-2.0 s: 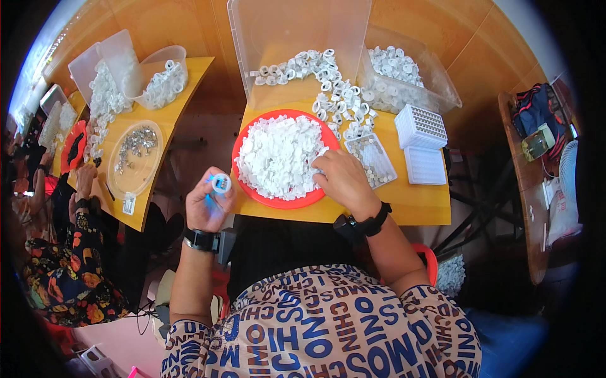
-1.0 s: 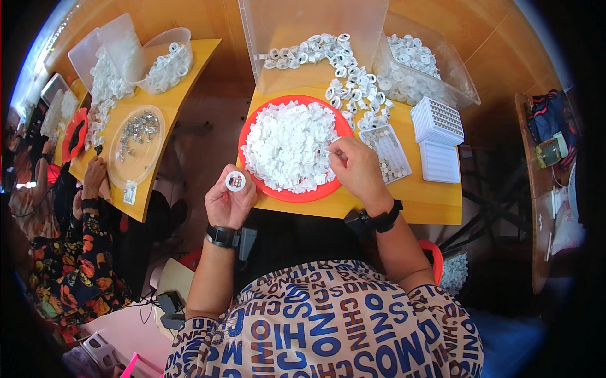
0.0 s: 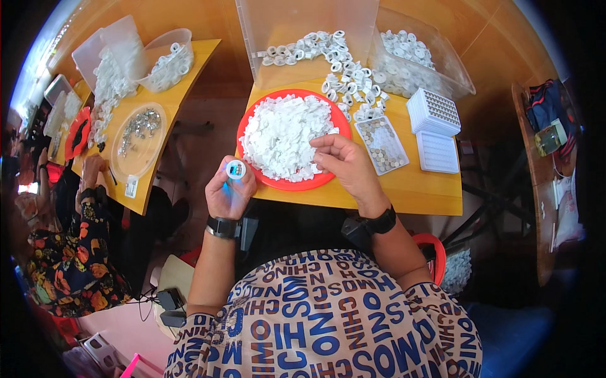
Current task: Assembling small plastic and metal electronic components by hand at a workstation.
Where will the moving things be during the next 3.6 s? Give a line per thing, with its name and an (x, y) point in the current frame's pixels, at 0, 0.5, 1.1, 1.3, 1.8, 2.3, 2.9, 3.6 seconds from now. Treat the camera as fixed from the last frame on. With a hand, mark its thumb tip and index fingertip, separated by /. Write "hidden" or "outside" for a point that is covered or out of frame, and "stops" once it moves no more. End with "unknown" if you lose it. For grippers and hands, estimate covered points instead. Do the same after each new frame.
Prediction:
round white plastic LED housing: (236, 169) (237, 169) (265, 172) (268, 171) (281, 168) (285, 168) (260, 164) (263, 171)
left hand: (225, 168)/(234, 165) (226, 166)/(234, 162) (249, 167)/(261, 165) (252, 165)/(264, 164) (267, 162)/(275, 162) (275, 163)/(284, 163) (248, 164)/(256, 158) (248, 166)/(259, 162)
right hand: (316, 157)/(311, 146) (311, 149)/(304, 138) (284, 168)/(276, 160) (299, 163)/(292, 155) (295, 168)/(295, 157) (287, 178)/(289, 169) (339, 150)/(340, 145) (326, 149)/(325, 146)

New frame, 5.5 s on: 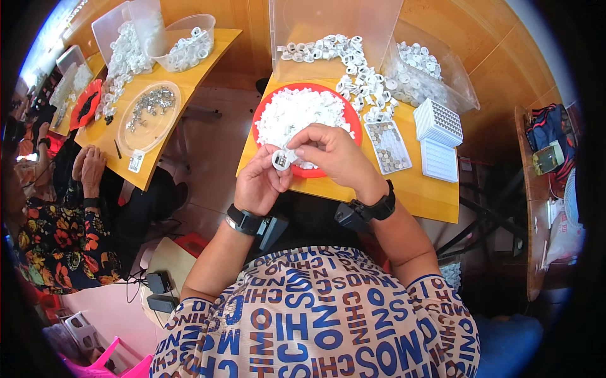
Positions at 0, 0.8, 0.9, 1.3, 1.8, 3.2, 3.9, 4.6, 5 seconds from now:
round white plastic LED housing: (281, 161) (287, 157) (288, 158) (288, 161) (292, 157) (291, 155) (293, 161) stops
left hand: (267, 154)/(277, 152) (275, 149)/(285, 149) (276, 148)/(286, 150) (278, 152)/(285, 152) (280, 150)/(289, 150) (287, 159)/(292, 150) (287, 164)/(289, 156) (287, 166)/(291, 154) (287, 170)/(294, 153)
right hand: (298, 151)/(290, 147) (296, 149)/(292, 147) (296, 150)/(291, 148) (294, 156)/(291, 153) (295, 157)/(297, 147) (299, 160)/(299, 151) (299, 166)/(302, 157) (296, 163)/(299, 157) (297, 162)/(300, 155)

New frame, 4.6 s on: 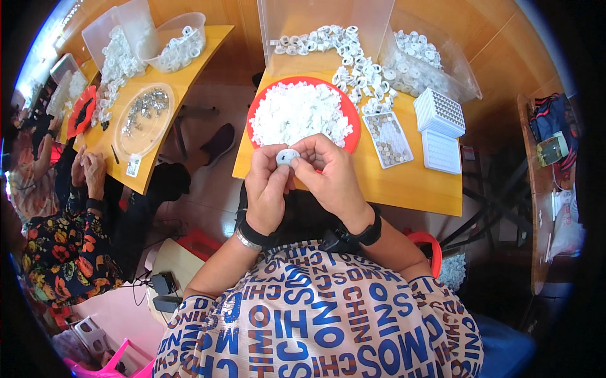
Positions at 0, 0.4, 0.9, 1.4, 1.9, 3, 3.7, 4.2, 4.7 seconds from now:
round white plastic LED housing: (288, 158) (291, 157) (298, 155) (292, 154) (341, 117) hidden hidden hidden hidden
small white plastic cover: (289, 158) (292, 157) (299, 155) (292, 153) (341, 117) hidden hidden hidden hidden
left hand: (282, 162)/(286, 150) (283, 166)/(289, 148) (293, 163)/(297, 149) (288, 162)/(291, 151) (289, 159)/(292, 139) (253, 157)/(261, 158) (265, 139)/(268, 140) (259, 143)/(265, 145) (251, 142)/(261, 142)
right hand: (292, 159)/(295, 153) (293, 157)/(295, 151) (302, 156)/(302, 148) (295, 153)/(297, 151) (350, 111)/(345, 114) (376, 202)/(376, 199) (376, 207)/(376, 201) (376, 204)/(375, 197) (373, 204)/(371, 197)

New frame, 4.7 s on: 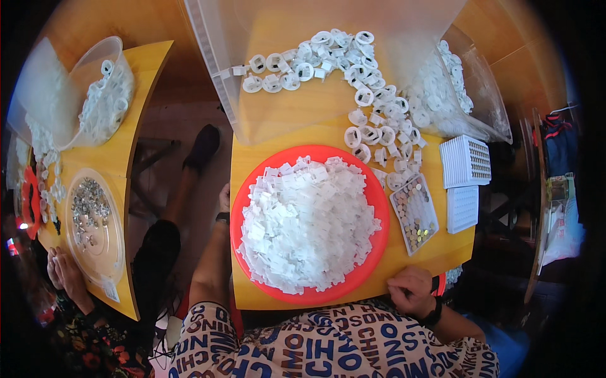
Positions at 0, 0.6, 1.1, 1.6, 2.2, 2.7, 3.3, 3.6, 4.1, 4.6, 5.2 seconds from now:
left hand: (229, 182)/(240, 179) (223, 191)/(234, 188) (221, 196)/(231, 194) (185, 200)/(197, 197) (186, 303)/(206, 280) (190, 268)/(205, 256) (221, 276)/(241, 266) (227, 277)/(243, 266) (229, 279)/(245, 268) (232, 271)/(247, 263) (235, 282)/(249, 269)
right hand: (392, 285)/(392, 283) (390, 285)/(391, 284) (389, 286)/(391, 284) (390, 281)/(390, 280) (404, 273)/(403, 270) (358, 220)/(361, 204) (354, 215)/(354, 215) (356, 222)/(356, 220) (418, 143)/(418, 137) (383, 122)/(381, 116) (414, 218)/(413, 203)

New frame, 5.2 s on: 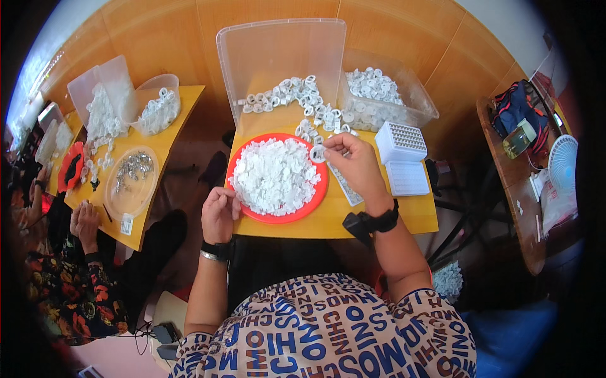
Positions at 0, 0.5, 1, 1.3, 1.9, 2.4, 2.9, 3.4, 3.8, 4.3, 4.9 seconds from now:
round white plastic LED housing: (319, 154) (276, 197) (245, 202) (231, 202) (230, 205) (235, 204) (256, 203) (262, 196) (261, 193) (265, 201) (276, 210)
left hand: (221, 194)/(232, 195) (259, 193)/(274, 188) (234, 199)/(243, 196) (220, 202)/(229, 198) (219, 203)/(227, 199) (222, 202)/(231, 199) (244, 202)/(252, 196) (250, 192)/(258, 190) (249, 188)/(258, 186) (250, 197)/(261, 195) (266, 203)/(272, 203)
right hand: (327, 152)/(327, 146) (283, 193)/(282, 188) (292, 184)/(291, 179) (300, 193)/(300, 186) (297, 193)/(298, 188) (298, 186)/(298, 180) (301, 182)/(299, 177) (359, 175)/(358, 169) (357, 178)/(357, 176) (355, 172)/(354, 169) (288, 211)/(281, 205)

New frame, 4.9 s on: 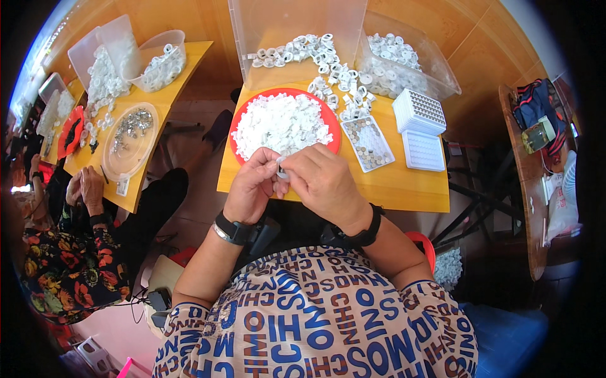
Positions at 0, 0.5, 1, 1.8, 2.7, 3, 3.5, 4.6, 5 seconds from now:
round white plastic LED housing: (282, 170) (284, 177) (262, 163) (283, 164) (288, 172) stops
left hand: (271, 161)/(278, 162) (272, 168)/(279, 169) (250, 156)/(257, 156) (266, 158)/(278, 157) (276, 161)/(282, 164) (279, 162)/(284, 164) (276, 165)/(282, 166) (280, 158)/(288, 161) (280, 160)/(287, 164)
right hand: (295, 171)/(288, 164) (290, 177)/(291, 169) (388, 146)/(389, 142) (373, 143)/(372, 135) (301, 171)/(299, 166) (299, 172)/(299, 168) (296, 173)/(301, 168) (295, 163)/(295, 158) (292, 170)/(292, 161)

